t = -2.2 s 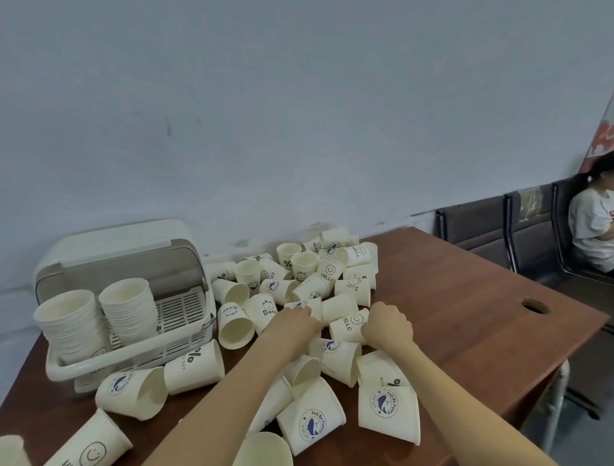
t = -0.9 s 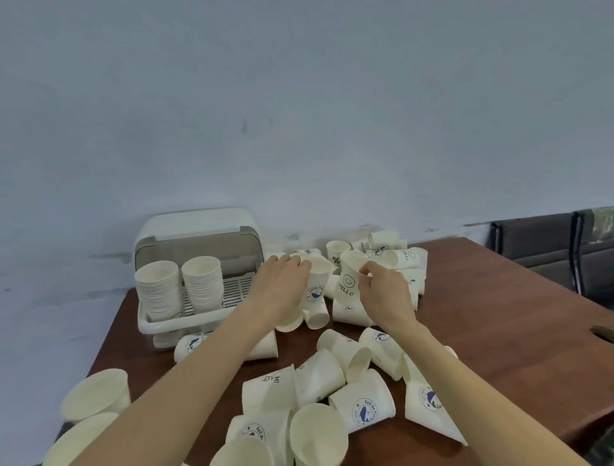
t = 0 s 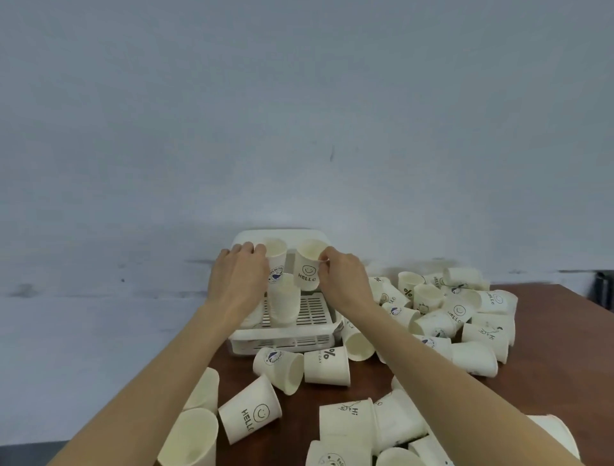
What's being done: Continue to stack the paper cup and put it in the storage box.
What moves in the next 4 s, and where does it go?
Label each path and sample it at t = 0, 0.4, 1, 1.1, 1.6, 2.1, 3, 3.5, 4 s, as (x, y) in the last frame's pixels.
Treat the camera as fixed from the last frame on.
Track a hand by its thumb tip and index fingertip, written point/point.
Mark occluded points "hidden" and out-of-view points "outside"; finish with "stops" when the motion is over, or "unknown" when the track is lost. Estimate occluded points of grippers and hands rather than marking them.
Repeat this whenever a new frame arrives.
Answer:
paper cup with blue logo: (273, 261) (244, 258) (248, 262) (250, 267) (246, 284) hidden hidden hidden hidden
HELLO smiley paper cup: (309, 265) (281, 268) (281, 284) (281, 284) (284, 284) hidden hidden hidden hidden
paper cup with blue logo: (432, 452) (432, 452) (432, 452) (432, 452) (432, 452) (432, 452) (432, 452) outside (471, 433)
paper cup with blue logo: outside outside outside outside outside outside outside outside (542, 463)
left hand: (257, 264)/(255, 267) (231, 257)/(228, 260) (232, 267)/(232, 267) (233, 268)/(234, 268) (233, 303)/(238, 290) (307, 363)/(309, 337) (486, 459)/(489, 439) (484, 461)/(484, 437) (476, 435)/(478, 421)
right hand: (327, 260)/(323, 260) (301, 269)/(294, 269) (299, 302)/(294, 290) (299, 305)/(293, 287) (315, 309)/(307, 299) (344, 343)/(336, 324) outside outside (568, 465)/outside

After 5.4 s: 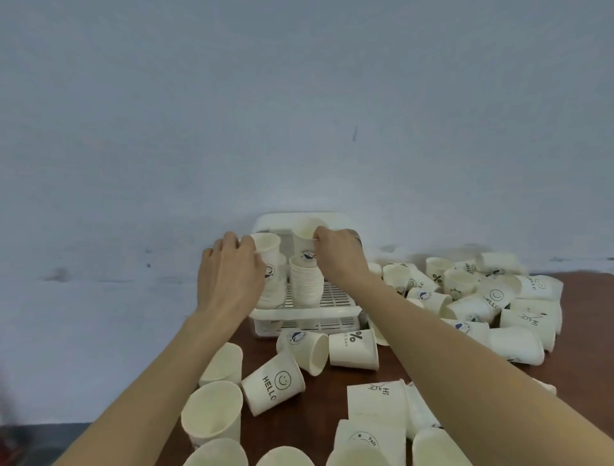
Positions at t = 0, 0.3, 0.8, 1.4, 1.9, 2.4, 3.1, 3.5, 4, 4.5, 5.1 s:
paper cup with blue logo: (266, 256) (263, 239) (269, 239) hidden hidden hidden hidden hidden hidden hidden hidden
paper cup with blue logo: (307, 241) (305, 260) (307, 261) hidden hidden hidden hidden hidden hidden hidden hidden
stack of paper cups: (272, 286) (272, 286) (272, 286) (270, 271) (279, 273) (276, 266) (278, 267) (278, 265) stops
stack of paper cups: (306, 282) (306, 282) (306, 282) (307, 276) (311, 274) (305, 267) (307, 267) (308, 265) stops
paper cup with blue logo: (438, 450) (438, 450) (438, 450) (438, 450) (438, 450) (438, 450) (438, 450) (438, 450) (438, 450) (438, 450) outside
paper cup with percent sign: outside outside outside outside outside outside outside outside outside outside (604, 445)
left hand: (250, 255)/(245, 255) (253, 239)/(245, 238) (261, 237)/(255, 233) (279, 275)/(253, 250) (300, 281)/(269, 271) (295, 269)/(277, 267) (298, 275)/(279, 265) (292, 282)/(274, 275) (373, 304)/(371, 294) (463, 395)/(459, 389) outside/(458, 457)
right hand: (327, 243)/(321, 242) (324, 265)/(318, 265) (323, 284)/(321, 263) (301, 297)/(324, 275) (296, 280)/(314, 268) (295, 272)/(314, 259) (295, 274)/(318, 259) (320, 281)/(322, 285) (413, 295)/(413, 286) (601, 422)/(607, 428) outside

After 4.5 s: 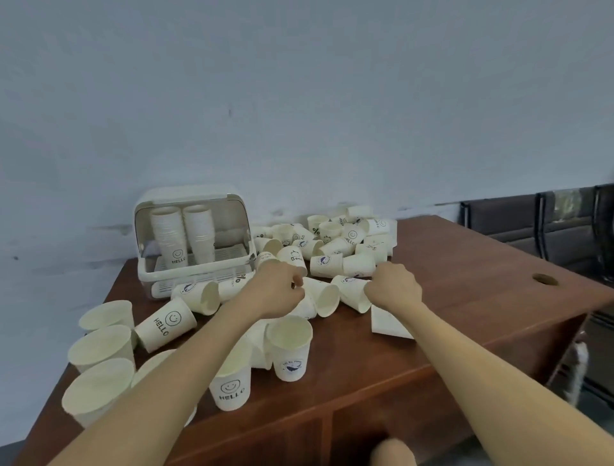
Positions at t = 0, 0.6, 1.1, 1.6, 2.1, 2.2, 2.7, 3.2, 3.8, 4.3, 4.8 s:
paper cup with blue logo: (290, 347) (291, 353) (292, 346) (302, 274) (184, 230) (166, 233) (156, 240) (165, 263) (166, 263) (167, 263) (161, 263)
paper cup with percent sign: (391, 322) (391, 304) (400, 286) (342, 223) (225, 227) (209, 229) (196, 259) stops
left hand: (298, 287)/(300, 286) (310, 329)/(294, 324) (298, 323)/(299, 328) (293, 273)/(293, 273) (165, 228)/(177, 228) (149, 233)/(159, 233) (139, 239)/(148, 241) (148, 261)/(155, 261) (160, 269)/(155, 267) (161, 270)/(155, 263) (140, 265)/(141, 256)
right hand: (380, 286)/(380, 287) (398, 301)/(419, 297) (398, 286)/(400, 288) (347, 225)/(342, 226) (229, 228)/(228, 234) (212, 230)/(211, 234) (198, 256)/(199, 259) (204, 259)/(202, 264) (206, 255)/(202, 259) (206, 254)/(203, 257) (209, 256)/(205, 243)

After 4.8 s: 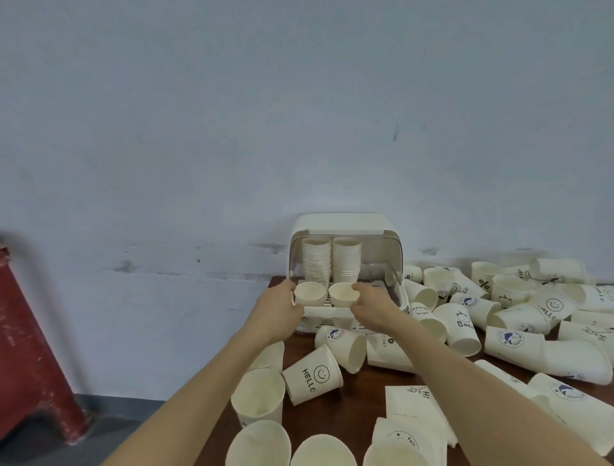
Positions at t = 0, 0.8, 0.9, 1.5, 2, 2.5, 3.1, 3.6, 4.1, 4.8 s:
white paper cup: (323, 453) (323, 453) outside outside (351, 402) (319, 305) (306, 268) (310, 271) (313, 279) (308, 287)
HELLO smiley paper cup: (395, 454) (395, 454) outside outside (401, 416) (357, 322) (351, 262) (345, 284) stops
left hand: (296, 304)/(297, 292) outside outside outside (364, 413)/(349, 423) (310, 294)/(307, 301) (301, 257)/(300, 263) (306, 259)/(306, 265) (307, 272)/(309, 275) (300, 307)/(303, 306)
right hand: (360, 303)/(354, 284) outside outside outside (408, 429)/(416, 426) (367, 307)/(366, 311) (360, 261)/(361, 263) (355, 283)/(355, 285) (356, 306)/(355, 304) (355, 326)/(346, 314)

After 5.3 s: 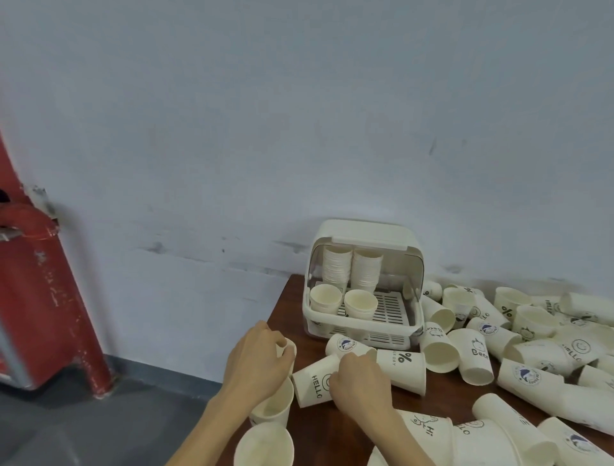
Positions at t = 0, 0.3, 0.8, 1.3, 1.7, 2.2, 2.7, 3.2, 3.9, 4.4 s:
white paper cup: (286, 354) (282, 354) (282, 352) (294, 328) (306, 307) (327, 261) (331, 289) (325, 296) stops
HELLO smiley paper cup: (317, 381) (313, 377) (321, 358) (364, 272) (360, 296) (357, 301) stops
white paper cup: (264, 447) (264, 447) (264, 447) (264, 447) (264, 447) (264, 447) (264, 447) (264, 447) (264, 447) outside
left hand: (291, 338)/(289, 338) (290, 354)/(275, 363) (281, 347)/(282, 350) (296, 326)/(297, 339) (312, 299)/(311, 303) (328, 261)/(328, 267) (320, 284)/(325, 285) (326, 309)/(323, 301) (273, 392)/(287, 387) (251, 400)/(272, 391)
right hand: (336, 366)/(339, 366) (336, 369)/(336, 373) (335, 347)/(333, 352) (377, 269)/(372, 276) (372, 295)/(370, 299) (371, 316)/(365, 313) (374, 323)/(368, 309) (373, 332)/(371, 306) (309, 445)/(288, 425) outside

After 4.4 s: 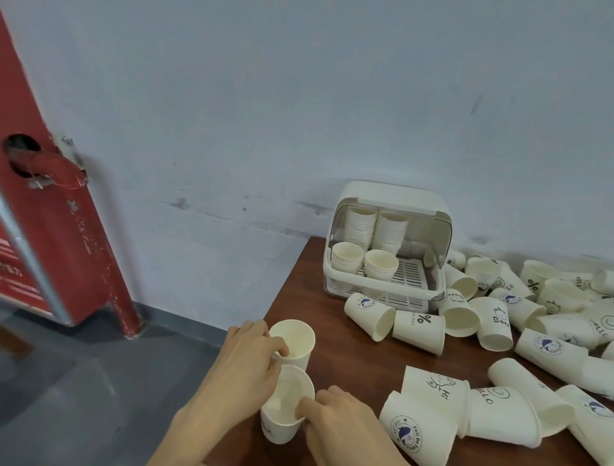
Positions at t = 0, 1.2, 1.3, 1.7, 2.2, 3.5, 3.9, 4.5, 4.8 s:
white paper cup: (292, 345) (333, 274) (342, 264) (359, 222) (354, 244) (349, 250) stops
white paper cup: (286, 404) (361, 307) (367, 294) (395, 242) (400, 231) (382, 261) stops
paper cup with round blue emblem: (416, 429) (416, 429) (416, 429) (416, 429) (416, 429) (416, 429) (416, 429) (430, 450) (416, 437)
smiley paper cup: (503, 415) (503, 415) (503, 415) (503, 415) (503, 415) (503, 415) (503, 415) (512, 455) (515, 444)
left hand: (276, 342)/(296, 336) (326, 275)/(331, 273) (334, 258)/(338, 256) (351, 215)/(353, 216) (343, 232)/(350, 231) (375, 294)/(380, 286) (418, 349)/(427, 337) (443, 451)/(459, 463) (427, 442)/(448, 448)
right hand: outside/(317, 453) (370, 316)/(365, 316) (379, 303)/(375, 303) (400, 258)/(398, 260) (403, 244)/(404, 250) (409, 287)/(404, 265) (478, 342)/(468, 322) (475, 381)/(481, 389) (492, 383)/(491, 384)

